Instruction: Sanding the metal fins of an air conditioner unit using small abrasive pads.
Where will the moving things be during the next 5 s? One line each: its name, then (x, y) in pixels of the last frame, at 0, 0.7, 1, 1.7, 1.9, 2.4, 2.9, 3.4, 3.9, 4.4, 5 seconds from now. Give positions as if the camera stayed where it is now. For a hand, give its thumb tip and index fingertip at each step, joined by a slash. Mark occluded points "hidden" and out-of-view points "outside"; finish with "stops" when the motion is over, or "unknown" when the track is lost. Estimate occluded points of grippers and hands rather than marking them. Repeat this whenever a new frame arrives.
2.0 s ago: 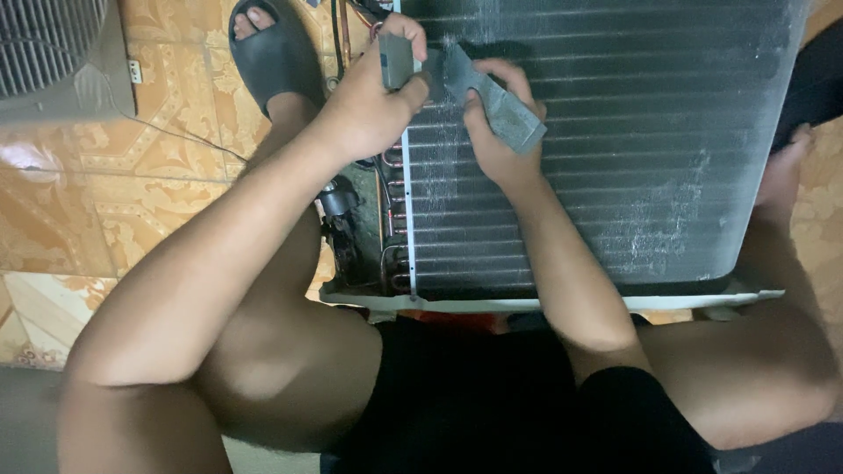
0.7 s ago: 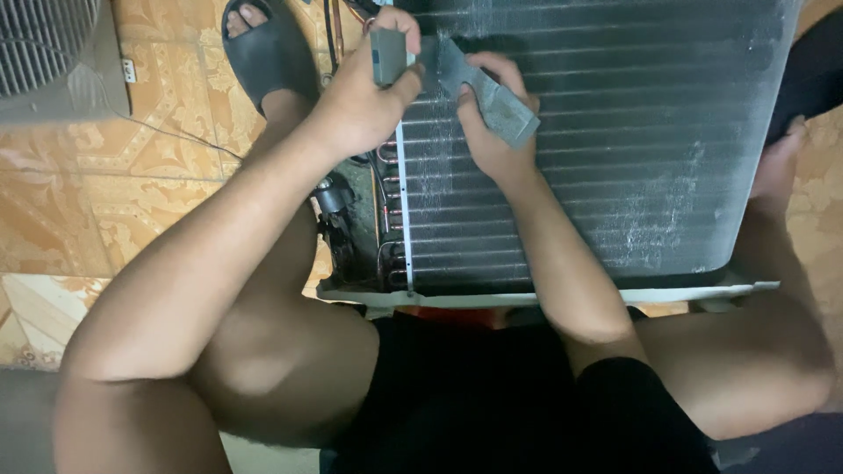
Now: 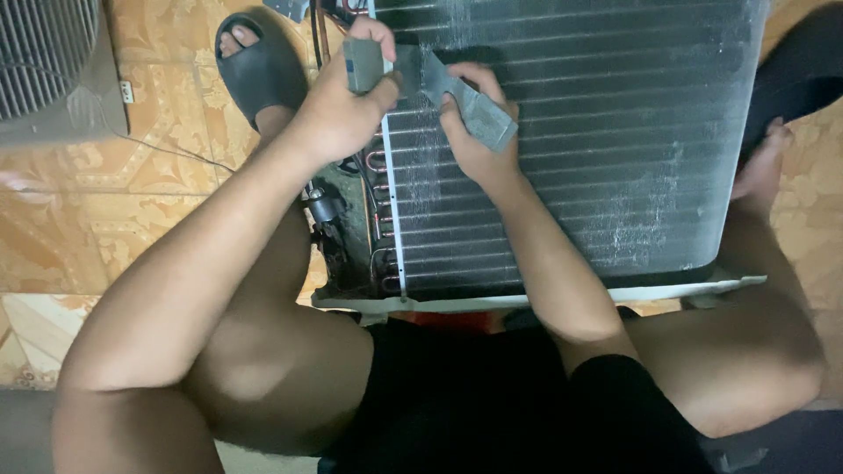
plain grey flat strip: (469, 103) (467, 102) (467, 103) (465, 103) (462, 106) (482, 91) (473, 104) stops
right hand: (446, 102)/(450, 71) (444, 101)/(448, 70) (443, 100)/(448, 69) (441, 99)/(447, 70) (443, 104)/(443, 75) (457, 95)/(466, 66) (449, 101)/(451, 76) stops

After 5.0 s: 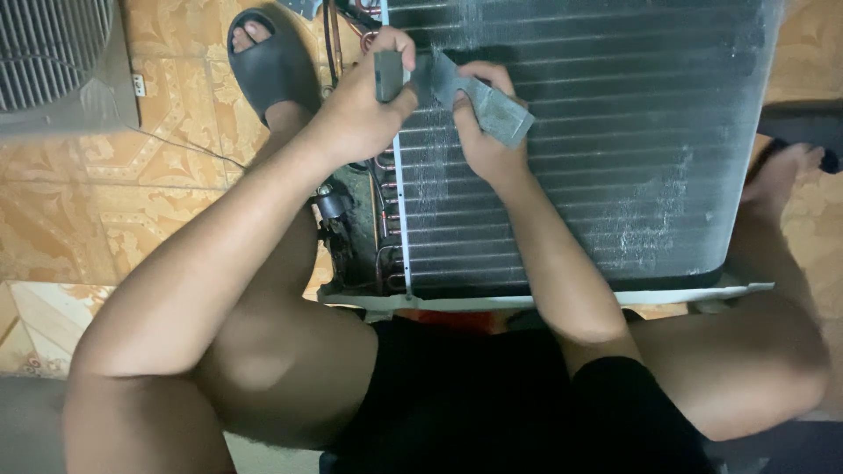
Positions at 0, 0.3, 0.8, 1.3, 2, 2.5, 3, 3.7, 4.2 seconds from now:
grey flat strip with white band and blue mark: (395, 75) (391, 90) (396, 92) (591, 184) (618, 183) (623, 174) (631, 175) (620, 192) (629, 190)
plain grey flat strip: (483, 101) (478, 115) (733, 141) (768, 172) (771, 176) (725, 202) (708, 189) (718, 179) (711, 178)
left hand: (408, 94)/(411, 65) (405, 97)/(409, 73) (413, 110)/(427, 87) (594, 212)/(612, 178) (617, 202)/(632, 172) (628, 191)/(640, 165) (636, 187)/(649, 168) (629, 215)/(631, 184) (637, 212)/(642, 185)
right hand: (456, 98)/(461, 73) (455, 116)/(466, 79) (708, 166)/(735, 123) (776, 176)/(766, 183) (790, 186)/(805, 154) (742, 223)/(743, 182) (709, 204)/(733, 178) (719, 192)/(744, 179) (712, 190)/(736, 174)

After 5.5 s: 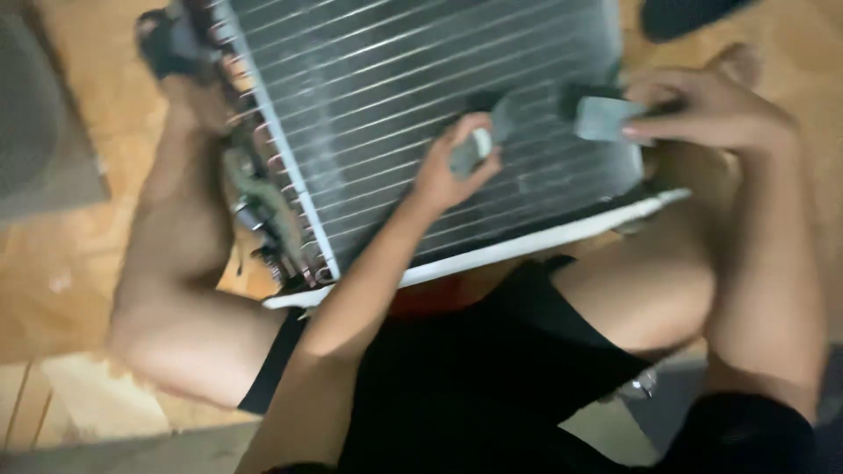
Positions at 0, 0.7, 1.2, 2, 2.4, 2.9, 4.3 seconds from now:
grey flat strip with white band and blue mark: (479, 142) (218, 199) (218, 203) (250, 200) (256, 194) (249, 189) (271, 171)
plain grey flat strip: (619, 118) (470, 134) (358, 154) (353, 177) (354, 183) (357, 183) (331, 133)
left hand: (494, 157)/(489, 128) (251, 209)/(233, 171) (232, 196)/(227, 171) (267, 200)/(265, 178) (271, 192)/(268, 172) (263, 188)/(260, 168) (282, 170)/(276, 156)
right hand: (633, 140)/(634, 114) (498, 177)/(484, 117) (372, 174)/(373, 147) (328, 179)/(331, 158) (321, 183)/(326, 161) (324, 180)/(334, 158) (301, 129)/(300, 106)

